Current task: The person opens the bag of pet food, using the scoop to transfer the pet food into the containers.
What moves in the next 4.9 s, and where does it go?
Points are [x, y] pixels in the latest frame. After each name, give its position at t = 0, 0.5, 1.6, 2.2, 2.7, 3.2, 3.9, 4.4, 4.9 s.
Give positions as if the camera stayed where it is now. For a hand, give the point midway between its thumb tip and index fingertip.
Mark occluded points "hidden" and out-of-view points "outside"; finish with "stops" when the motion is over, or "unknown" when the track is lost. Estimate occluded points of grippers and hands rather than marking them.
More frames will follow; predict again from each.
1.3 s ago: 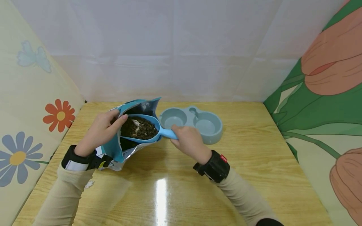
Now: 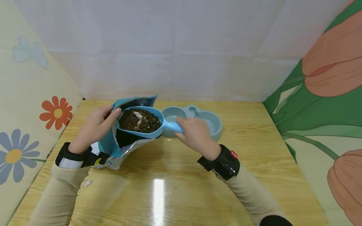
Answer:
blue plastic scoop: [147, 123] [153, 122] [179, 119] [190, 117] [187, 118] stops
right hand: [186, 130] [194, 130] [216, 131] [224, 130] [217, 128] [211, 124] [209, 118] [208, 115] [206, 111]

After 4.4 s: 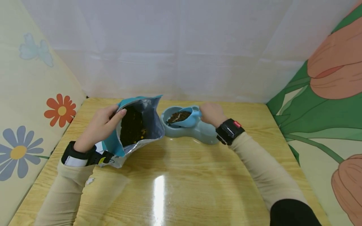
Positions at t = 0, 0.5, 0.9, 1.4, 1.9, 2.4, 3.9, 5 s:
blue plastic scoop: [186, 117] [187, 118] [186, 116] [182, 111] [182, 110] [186, 112] [197, 118] [199, 122]
right hand: [212, 116] [210, 112] [204, 108] [196, 107] [197, 106] [210, 109] [226, 128] [234, 132]

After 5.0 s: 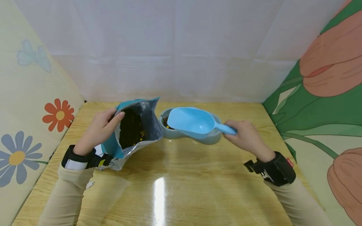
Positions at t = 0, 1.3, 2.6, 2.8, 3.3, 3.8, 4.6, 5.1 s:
blue plastic scoop: [197, 122] [142, 127] [130, 132] [131, 133] [128, 132] [124, 129] [127, 133] [126, 132]
right hand: [231, 132] [178, 124] [145, 127] [146, 126] [142, 125] [137, 123] [141, 124] [140, 126]

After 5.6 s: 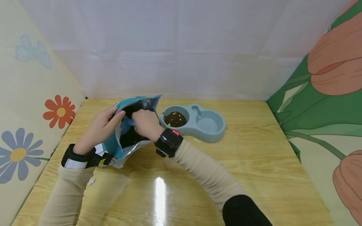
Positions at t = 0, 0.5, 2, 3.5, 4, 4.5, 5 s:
blue plastic scoop: [126, 125] [127, 123] [142, 120] [146, 124] [148, 124] [152, 124] [156, 126]
right hand: [143, 124] [146, 124] [170, 129] [177, 132] [181, 132] [186, 134] [189, 134]

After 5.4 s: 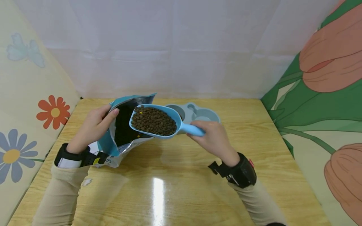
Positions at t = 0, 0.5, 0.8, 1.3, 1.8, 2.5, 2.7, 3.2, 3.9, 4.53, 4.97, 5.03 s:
blue plastic scoop: [161, 122] [180, 121] [196, 121] [214, 119] [216, 123] [215, 121] [215, 121] [218, 121] [221, 118] [220, 114] [222, 111] [224, 112]
right hand: [195, 131] [214, 132] [227, 133] [242, 134] [241, 135] [239, 127] [240, 126] [242, 124] [247, 118] [243, 116] [249, 114] [250, 115]

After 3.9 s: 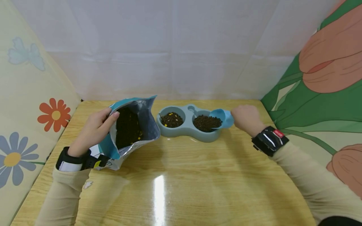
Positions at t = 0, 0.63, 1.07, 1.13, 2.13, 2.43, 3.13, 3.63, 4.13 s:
blue plastic scoop: [221, 119] [220, 115] [223, 113] [224, 113] [223, 125] [222, 126] [243, 137] [243, 142] [241, 142]
right hand: [247, 119] [244, 118] [249, 115] [251, 116] [246, 139] [244, 142] [261, 155] [260, 161] [257, 162]

